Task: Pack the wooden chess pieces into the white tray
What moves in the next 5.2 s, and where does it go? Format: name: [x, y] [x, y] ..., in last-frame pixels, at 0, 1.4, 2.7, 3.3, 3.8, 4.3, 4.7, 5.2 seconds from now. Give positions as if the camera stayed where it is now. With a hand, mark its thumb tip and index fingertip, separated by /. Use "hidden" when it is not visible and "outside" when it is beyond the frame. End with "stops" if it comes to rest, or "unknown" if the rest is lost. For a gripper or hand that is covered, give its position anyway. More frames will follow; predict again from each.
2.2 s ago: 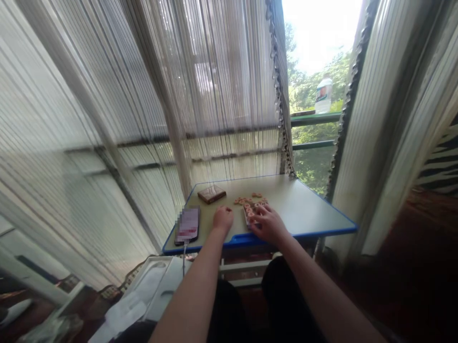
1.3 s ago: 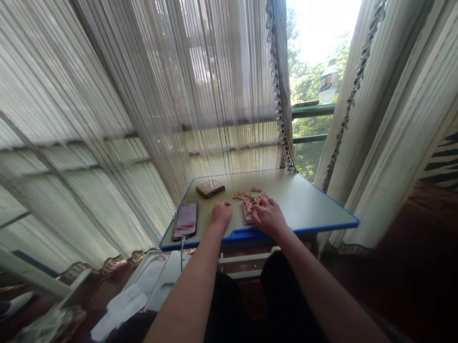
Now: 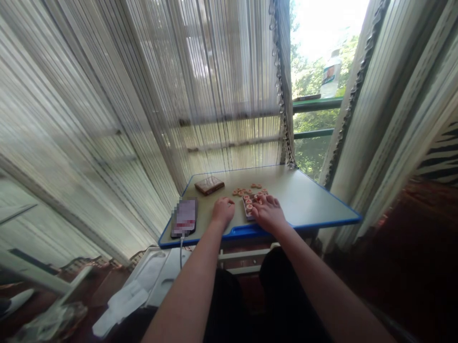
left hand: [231, 205]/[234, 204] [231, 206]/[234, 205] [236, 184]/[235, 180] [234, 192]/[239, 183] [237, 192]/[240, 186] [233, 193]/[237, 183] [233, 192]/[236, 185] [228, 186]/[231, 183]
right hand: [253, 208]/[253, 208] [254, 211]/[256, 215] [261, 186]/[257, 186] [269, 187]/[261, 186] [266, 189]/[260, 187] [267, 187]/[261, 187] [266, 187]/[261, 180] [265, 187]/[262, 178]

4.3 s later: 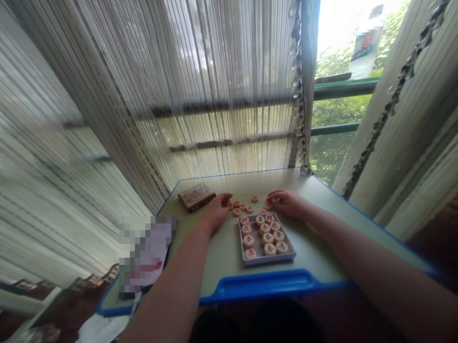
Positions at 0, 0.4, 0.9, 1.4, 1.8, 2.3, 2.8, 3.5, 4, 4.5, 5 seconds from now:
round wooden chess piece with red character: [230, 207] [230, 207] [230, 207] hidden hidden hidden hidden hidden [226, 207] [246, 204] [249, 209]
left hand: [228, 210]/[233, 197] [227, 209]/[232, 199] [221, 201]/[225, 197] [234, 200]/[233, 203] [231, 200]/[232, 201] [227, 211]/[230, 208] [215, 218]/[217, 216] [227, 215]/[225, 208] [233, 207]/[229, 206] [250, 207]/[251, 203] [253, 215]/[255, 209]
right hand: [274, 204]/[266, 203] [273, 204]/[266, 194] [271, 204]/[267, 190] [270, 205]/[268, 201] [265, 209]/[262, 200] [255, 264]/[252, 261] [251, 262]/[249, 261] [258, 268]/[255, 265] [268, 264]/[263, 266] [252, 213]/[246, 206] [253, 215]/[248, 210]

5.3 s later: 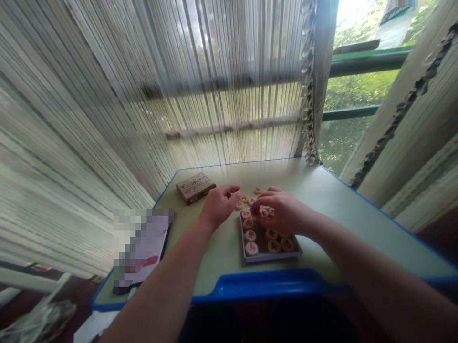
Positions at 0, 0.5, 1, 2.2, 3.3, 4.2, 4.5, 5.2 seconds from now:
round wooden chess piece with red character: [255, 210] [255, 215] [256, 221] [256, 218] stops
left hand: [242, 193]/[242, 190] [242, 196]/[243, 197] [242, 197]/[245, 197] [244, 197]/[246, 198] [246, 197]/[248, 198] [241, 195]/[244, 196] [235, 199]/[243, 198] [228, 200]/[239, 195]
right hand: [256, 215]/[252, 212] [259, 224]/[259, 225] [266, 226]/[259, 230] [259, 221]/[257, 222] [259, 218]/[257, 219] [268, 197]/[261, 199] [276, 197]/[270, 196] [271, 198]/[270, 192]

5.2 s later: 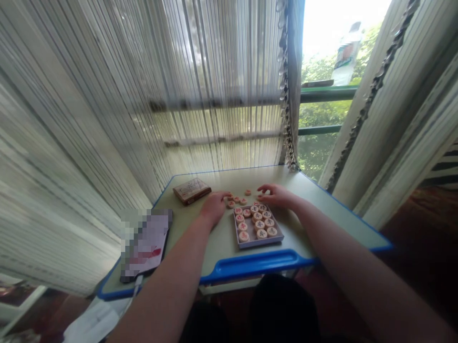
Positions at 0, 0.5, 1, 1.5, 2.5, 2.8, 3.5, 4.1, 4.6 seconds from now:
round wooden chess piece with red character: [230, 198] [230, 198] hidden hidden [230, 196] [224, 194] [244, 192] [244, 194] [247, 193]
left hand: [223, 200]/[232, 196] [224, 199]/[230, 192] [227, 197]/[235, 192] [230, 202]/[241, 200] [228, 198]/[232, 196] [228, 196]/[227, 192] [247, 197]/[244, 190] [250, 198]/[248, 196] [249, 196]/[251, 198]
right hand: [259, 199]/[258, 194] [260, 198]/[257, 194] [257, 194]/[249, 196] [260, 198]/[253, 202] [260, 195]/[255, 197] [262, 193]/[256, 192] [247, 200]/[243, 195] stops

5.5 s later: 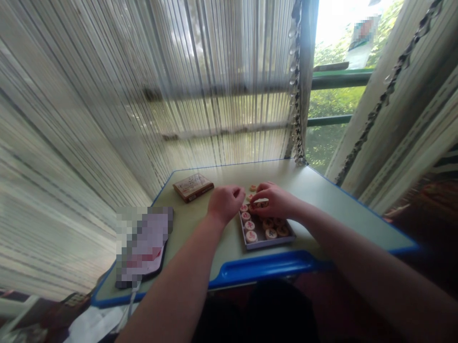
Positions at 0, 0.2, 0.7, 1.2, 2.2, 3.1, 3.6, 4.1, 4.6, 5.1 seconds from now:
round wooden chess piece with red character: hidden hidden [236, 202] [237, 198] [250, 192] [257, 217] stops
left hand: [244, 190]/[241, 199] [245, 190]/[242, 199] [237, 186]/[240, 185] [239, 184]/[242, 190] [257, 194]/[254, 193] [246, 193]/[246, 199] [249, 193]/[248, 199] stops
right hand: [253, 211]/[250, 205] [253, 211]/[252, 207] [263, 190]/[259, 190] [261, 195]/[262, 191] [255, 197]/[253, 191] [261, 225]/[261, 222] [260, 224]/[260, 222] [260, 223]/[262, 222] [260, 221]/[257, 219] [259, 220]/[257, 217]

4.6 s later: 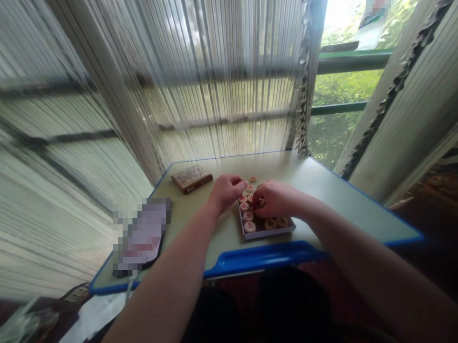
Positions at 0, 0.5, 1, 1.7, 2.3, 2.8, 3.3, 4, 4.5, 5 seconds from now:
round wooden chess piece with red character: hidden hidden hidden [269, 181] [266, 177] [254, 196] [251, 201] [252, 203] [253, 203] [255, 205]
left hand: [248, 184]/[247, 190] [248, 185]/[246, 191] [245, 184]/[243, 190] [234, 187]/[236, 187] [221, 193]/[231, 190] [220, 193]/[230, 190] [221, 191]/[231, 190] stops
right hand: [258, 212]/[256, 210] [257, 211]/[255, 208] [266, 182]/[259, 179] [269, 183]/[269, 182] [266, 179]/[264, 176] [259, 208]/[252, 203] [254, 210]/[249, 204] [256, 209]/[249, 205] [255, 208]/[251, 206] [267, 209]/[260, 210]

